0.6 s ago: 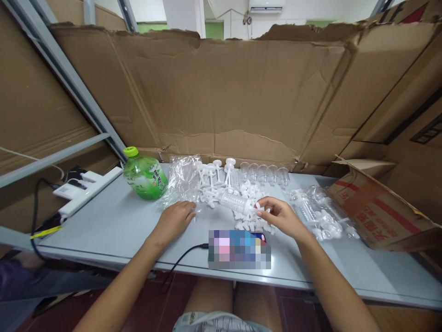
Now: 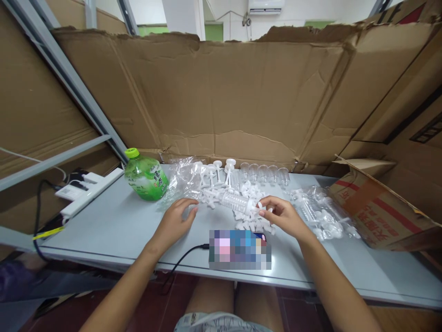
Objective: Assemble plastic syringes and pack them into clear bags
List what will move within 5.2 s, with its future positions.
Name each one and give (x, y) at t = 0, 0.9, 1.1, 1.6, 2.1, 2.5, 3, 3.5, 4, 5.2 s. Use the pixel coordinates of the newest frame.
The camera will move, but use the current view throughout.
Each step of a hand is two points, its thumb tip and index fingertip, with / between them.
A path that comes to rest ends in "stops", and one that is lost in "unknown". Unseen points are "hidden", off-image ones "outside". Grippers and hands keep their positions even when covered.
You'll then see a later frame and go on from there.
clear syringe with white plunger: (239, 203) (237, 222) (238, 218) (235, 211) (252, 203) (252, 186) (241, 188) (239, 189) (231, 197) (260, 195)
clear plastic bag: (183, 183) (184, 187) (185, 188) (186, 189) (207, 183) (231, 171) (214, 171) (218, 176) (215, 183) (262, 189)
left hand: (196, 209)/(199, 205) (202, 220)/(203, 218) (200, 216)/(201, 220) (212, 205)/(215, 202) (245, 201)/(249, 197) (258, 216)/(256, 211) (247, 191)/(242, 173) (252, 203)/(253, 179) (252, 212)/(261, 187) unknown
right hand: (259, 212)/(259, 209) (257, 221)/(256, 221) (257, 219)/(257, 219) (256, 215)/(254, 213) (257, 207)/(256, 203) (269, 197)/(268, 193) (263, 203)/(259, 194) (269, 203)/(264, 196) (266, 211)/(257, 198) (276, 198)/(271, 194)

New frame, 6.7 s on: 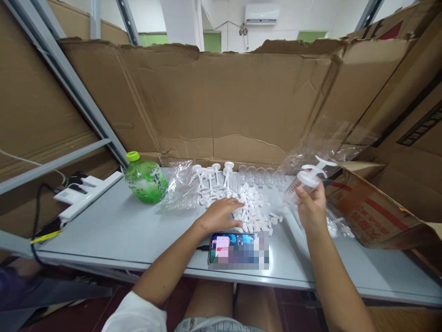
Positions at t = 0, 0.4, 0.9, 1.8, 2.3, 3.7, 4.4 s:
clear syringe with white plunger: (303, 184) (295, 187) (290, 192) (275, 206) (266, 214) (279, 197) (264, 218)
clear plastic bag: (308, 175) (298, 173) (289, 179) (273, 199) (264, 210) (272, 187) (263, 213)
first bunch of white nozzle tips: hidden (239, 217) (237, 215) (224, 180) (262, 227) hidden hidden
second bunch of white nozzle tips: hidden hidden hidden hidden hidden (236, 213) (232, 187)
left hand: (242, 226)/(246, 207) (240, 225)/(243, 215) (238, 223)/(240, 214) (231, 187)/(231, 178) (240, 190)/(246, 179) (237, 217)/(240, 215) (232, 189)/(237, 188)
right hand: (297, 187)/(306, 173) (292, 189)/(294, 177) (287, 191)/(287, 182) unknown

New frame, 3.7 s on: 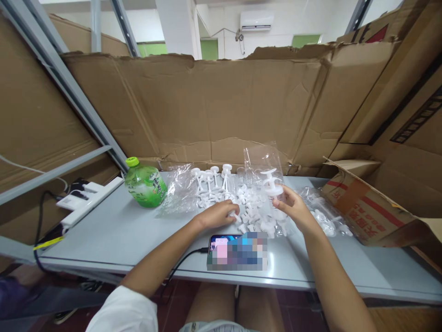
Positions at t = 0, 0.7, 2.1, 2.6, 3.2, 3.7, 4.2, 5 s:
clear syringe with white plunger: (274, 197) (261, 218) (275, 195) (261, 210) (265, 206) (258, 214) (258, 225) (257, 225)
clear plastic bag: (267, 187) (259, 214) (268, 189) (258, 206) (260, 201) (254, 212) (253, 225) (255, 230)
second bunch of white nozzle tips: (234, 215) (228, 189) hidden hidden hidden hidden hidden hidden
third bunch of white nozzle tips: hidden hidden (232, 197) (233, 180) hidden hidden hidden hidden
left hand: (235, 219)/(238, 216) (228, 190)/(233, 189) (237, 200)/(238, 196) (233, 184)/(233, 177) (231, 182)/(224, 161) (250, 199)/(252, 188) (247, 193)/(247, 192) (232, 200)/(240, 203)
right hand: (272, 199)/(269, 188) (263, 225)/(254, 206) (272, 197)/(269, 189) (260, 219)/(255, 200) (263, 211)/(260, 193) (262, 210)/(255, 195) (265, 199)/(263, 195) (270, 199)/(265, 198)

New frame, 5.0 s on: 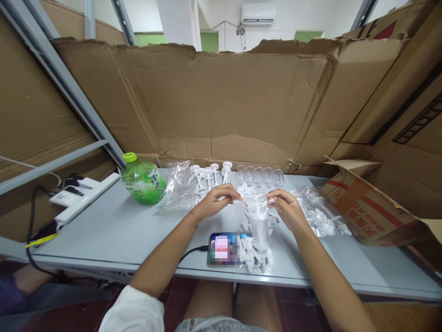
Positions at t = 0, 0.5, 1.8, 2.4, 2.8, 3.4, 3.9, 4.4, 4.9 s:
clear syringe with white plunger: (258, 224) (255, 224) (258, 213) (259, 209) (263, 193) (321, 202) hidden hidden hidden
clear plastic bag: (256, 229) (251, 228) (253, 217) (254, 213) (260, 198) (317, 206) hidden hidden hidden
clear ribbed syringe barrel: (278, 178) (278, 178) (278, 178) (278, 178) (278, 178) (278, 178) (279, 177) (280, 168) (256, 192)
left hand: (234, 198)/(242, 201) (240, 200)/(233, 202) (245, 201)/(249, 198) (246, 199)/(250, 196) (248, 190)/(250, 183) (217, 191)/(218, 185) (216, 202)/(220, 201) (231, 204)/(231, 199) (238, 203)/(233, 196)
right hand: (272, 197)/(267, 197) (264, 200)/(264, 197) (266, 197)/(269, 201) (267, 193)/(267, 196) (265, 208)/(269, 185) (328, 201)/(337, 195) (279, 175)/(282, 167) (278, 173)/(289, 154) (253, 199)/(267, 185)

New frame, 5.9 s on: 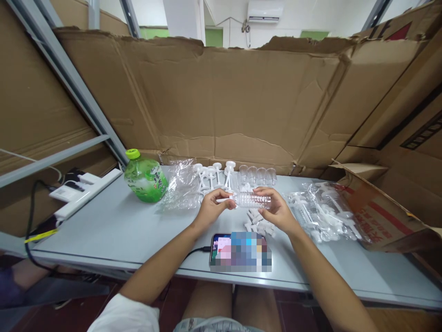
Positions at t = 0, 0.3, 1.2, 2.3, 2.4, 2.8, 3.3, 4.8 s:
clear ribbed syringe barrel: (253, 199) (252, 202) (256, 202) (253, 201) (255, 201) (251, 204) (252, 203) (253, 210)
left hand: (236, 201)/(229, 200) (236, 199)/(230, 204) (236, 208)/(235, 202) (237, 207)/(235, 200) (236, 203)/(234, 196) (237, 212)/(237, 209) (239, 211)/(236, 210) (237, 218)/(238, 221)
right hand: (259, 208)/(259, 197) (262, 210)/(260, 205) (260, 205)/(257, 196) (260, 199)/(258, 199) (259, 202)/(258, 196) (259, 195)/(255, 201) (260, 195)/(259, 201) (257, 196)/(259, 206)

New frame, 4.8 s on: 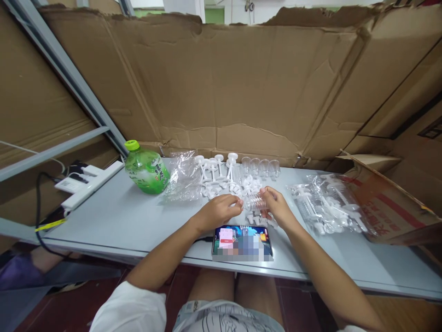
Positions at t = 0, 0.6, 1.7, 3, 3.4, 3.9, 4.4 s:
clear ribbed syringe barrel: (256, 202) (252, 203) (253, 200) (257, 196) (260, 217) (238, 224) (240, 225)
long thin white nozzle: hidden hidden hidden (249, 218) (252, 249) (239, 260) (243, 258)
left hand: (240, 210)/(240, 212) (236, 205)/(236, 208) (240, 205)/(238, 205) (249, 215)/(242, 207) (232, 214)/(234, 210) (229, 207)/(234, 206) (230, 205)/(234, 202)
right hand: (260, 188)/(262, 198) (260, 190)/(260, 196) (264, 187)/(261, 189) (252, 207)/(253, 198) (259, 226)/(253, 215) (237, 242)/(234, 226) (242, 239)/(238, 222)

